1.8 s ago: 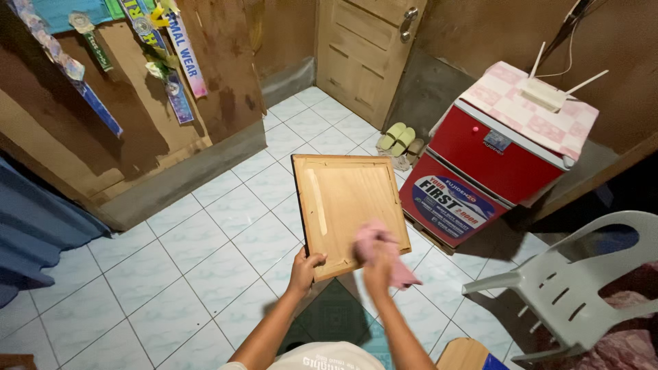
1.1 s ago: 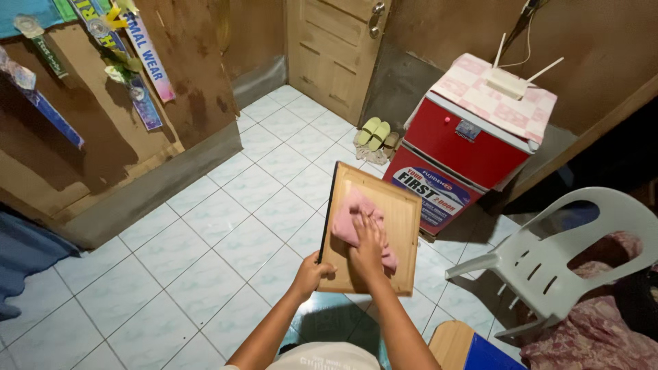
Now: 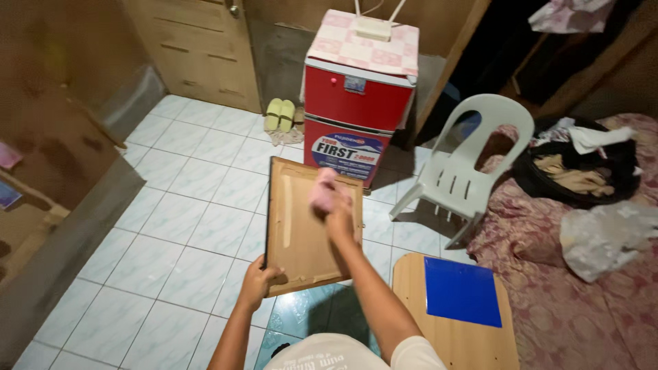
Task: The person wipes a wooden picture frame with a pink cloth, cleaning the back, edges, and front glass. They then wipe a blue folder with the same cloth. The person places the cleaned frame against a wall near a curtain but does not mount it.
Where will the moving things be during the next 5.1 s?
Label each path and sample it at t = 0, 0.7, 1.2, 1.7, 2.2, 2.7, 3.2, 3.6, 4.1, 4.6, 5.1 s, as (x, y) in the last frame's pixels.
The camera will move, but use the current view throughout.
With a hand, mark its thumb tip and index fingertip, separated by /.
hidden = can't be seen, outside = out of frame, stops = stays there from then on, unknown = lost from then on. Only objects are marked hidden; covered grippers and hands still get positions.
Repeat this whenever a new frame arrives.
wooden picture frame with black edges: (313, 226) (282, 211) (284, 205) (287, 207) (300, 207) (309, 201) (327, 193) (336, 199) (356, 200) (342, 223) (355, 229)
pink cloth: (325, 191) (342, 227) (351, 242) (329, 259) (360, 238) (330, 259) (339, 254) (349, 259) (351, 258) (345, 254) (366, 234)
left hand: (280, 270)/(281, 260) (265, 261)/(263, 257) (268, 261)/(264, 257) (266, 259)/(265, 251) (267, 259)/(270, 247) (278, 253)/(282, 244) (266, 242)/(298, 237) (331, 257)/(339, 257) (328, 277)/(324, 269) (324, 258)/(328, 233) (324, 266)/(328, 249)
right hand: (333, 218)/(330, 197) (344, 233)/(342, 227) (360, 237)/(353, 232) (363, 232)/(340, 220) (379, 219)/(361, 208) (342, 229)/(331, 223) (357, 228)/(345, 221) (361, 235)/(354, 231) (366, 232)/(361, 228) (345, 229)/(347, 227) (354, 230)/(350, 226)

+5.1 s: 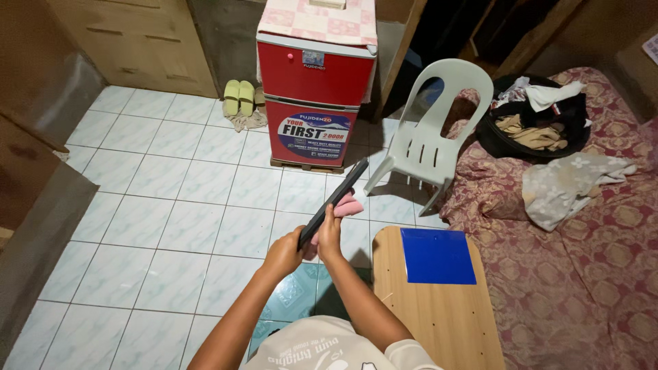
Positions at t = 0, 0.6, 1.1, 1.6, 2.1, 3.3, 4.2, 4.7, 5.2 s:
wooden picture frame with black edges: (331, 206) (326, 212) (320, 215) (316, 219) (314, 219) (309, 213) (318, 204) (322, 208) (322, 209)
pink cloth: (343, 209) (354, 178) (345, 176) (352, 163) (354, 173) (338, 191) (326, 190) (355, 179) (367, 168)
left hand: (304, 247)/(306, 230) (300, 252)/(304, 228) (296, 257)/(300, 234) (286, 264)/(291, 239) (276, 261)/(283, 237) (265, 251)/(266, 229) (291, 235)/(293, 219) stops
right hand: (331, 206)/(326, 202) (339, 192)/(348, 179) (333, 191)/(353, 175) (339, 180)/(352, 167) (363, 173)/(354, 163) (328, 206)/(329, 187) (314, 206)/(317, 189) (353, 188)/(362, 170) (359, 176)/(365, 167)

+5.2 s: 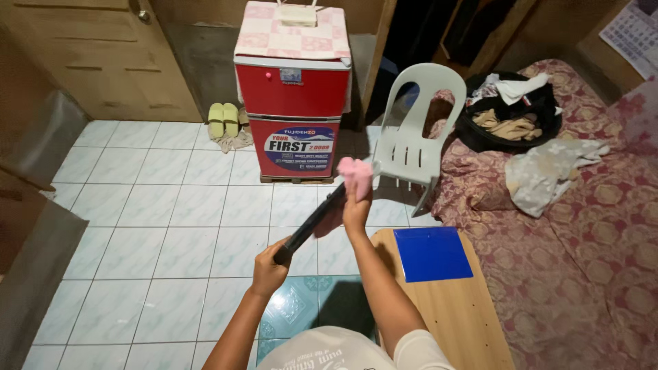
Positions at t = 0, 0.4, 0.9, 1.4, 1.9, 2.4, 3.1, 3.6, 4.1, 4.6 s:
wooden picture frame with black edges: (317, 219) (345, 239) (458, 293) (502, 344) outside outside outside outside outside (384, 337)
pink cloth: (356, 176) (402, 197) (543, 305) outside outside outside outside outside outside outside
left hand: (289, 252)/(290, 237) (319, 259)/(328, 245) (407, 290)/(419, 283) (453, 320)/(467, 312) (482, 356)/(485, 352) (464, 350)/(454, 342) (437, 359)/(435, 353) outside (370, 348)/(367, 342) (336, 318)/(346, 316)
right hand: (349, 184)/(354, 175) (398, 204)/(396, 202) (531, 301)/(529, 292) outside outside outside outside outside outside (429, 367)/outside

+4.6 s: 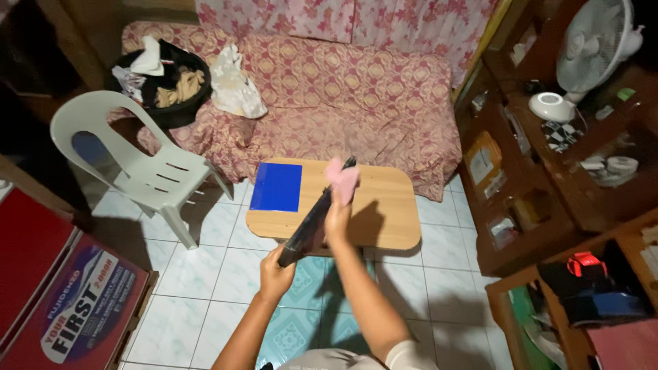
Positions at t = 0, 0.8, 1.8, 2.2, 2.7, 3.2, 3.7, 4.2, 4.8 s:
wooden picture frame with black edges: (316, 218) (306, 225) (311, 231) (304, 237) (309, 239) (329, 226) (327, 225) (323, 224) (320, 223)
pink cloth: (342, 179) (330, 206) (371, 187) (368, 187) (364, 197) (325, 220) (337, 211) (335, 207) (300, 231)
left hand: (296, 256)/(296, 246) (280, 258)/(282, 244) (269, 263)/(270, 248) (270, 266)/(269, 251) (249, 255)/(242, 231) (311, 250)/(310, 231) (302, 257)/(300, 244) (296, 260)/(293, 246) (293, 260)/(288, 245)
right hand: (338, 191)/(341, 182) (332, 211)/(337, 200) (385, 186)/(372, 174) (360, 185)/(362, 179) (347, 200)/(359, 189) (311, 229)/(324, 212) (328, 219)/(339, 207) (329, 214)/(338, 201) (295, 240)/(309, 215)

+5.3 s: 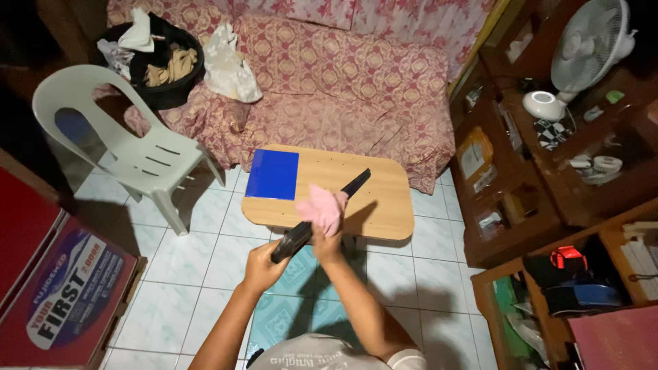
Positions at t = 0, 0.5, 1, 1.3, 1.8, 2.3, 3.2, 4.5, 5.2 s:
wooden picture frame with black edges: (319, 217) (315, 224) (313, 225) (315, 227) (314, 232) (320, 225) (322, 225) (319, 227) (318, 228)
pink cloth: (322, 209) (343, 195) (376, 179) (387, 185) (371, 179) (329, 208) (362, 186) (369, 190) (364, 191)
left hand: (289, 255)/(287, 242) (284, 262)/(282, 250) (272, 266)/(272, 256) (268, 263)/(266, 250) (273, 268)/(256, 229) (315, 235)/(314, 219) (302, 251)/(300, 236) (293, 252)/(290, 240) (293, 255)/(292, 240)
right hand: (323, 213)/(344, 194) (343, 198)/(358, 189) (385, 172)/(374, 168) (386, 174)/(394, 169) (359, 181)/(367, 173) (320, 216)/(335, 196) (352, 189)/(365, 181) (363, 197)/(377, 188) (360, 202)/(375, 183)

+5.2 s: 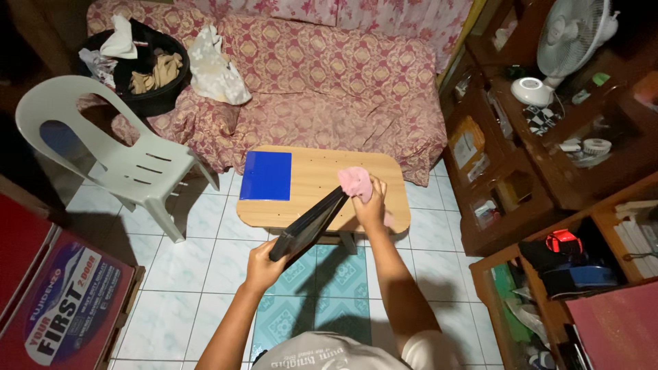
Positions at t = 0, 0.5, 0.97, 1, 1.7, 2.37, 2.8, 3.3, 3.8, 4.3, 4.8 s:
wooden picture frame with black edges: (311, 224) (308, 223) (311, 217) (311, 217) (312, 214) (307, 224) (308, 219) (314, 217) (311, 226) (331, 224) (327, 224)
pink cloth: (356, 184) (341, 196) (328, 206) (323, 210) (303, 225) (343, 193) (326, 200) (365, 187) (377, 184) (334, 201) (345, 205)
left hand: (287, 252)/(285, 237) (283, 251)/(281, 237) (285, 244)/(285, 228) (285, 244)/(284, 228) (287, 245)/(283, 230) (280, 251)/(279, 237) (283, 250)/(281, 234) (280, 256)/(279, 241) (277, 267)/(272, 238) (321, 237)/(314, 217) (305, 231)/(301, 226)
right hand: (352, 196)/(366, 176) (337, 212)/(351, 186) (326, 214)/(333, 194) (321, 218)/(329, 198) (300, 233)/(308, 211) (343, 204)/(351, 186) (322, 211)/(337, 191) (371, 180)/(364, 173) (369, 176)/(377, 172) (320, 209)/(336, 192) (332, 211)/(346, 192)

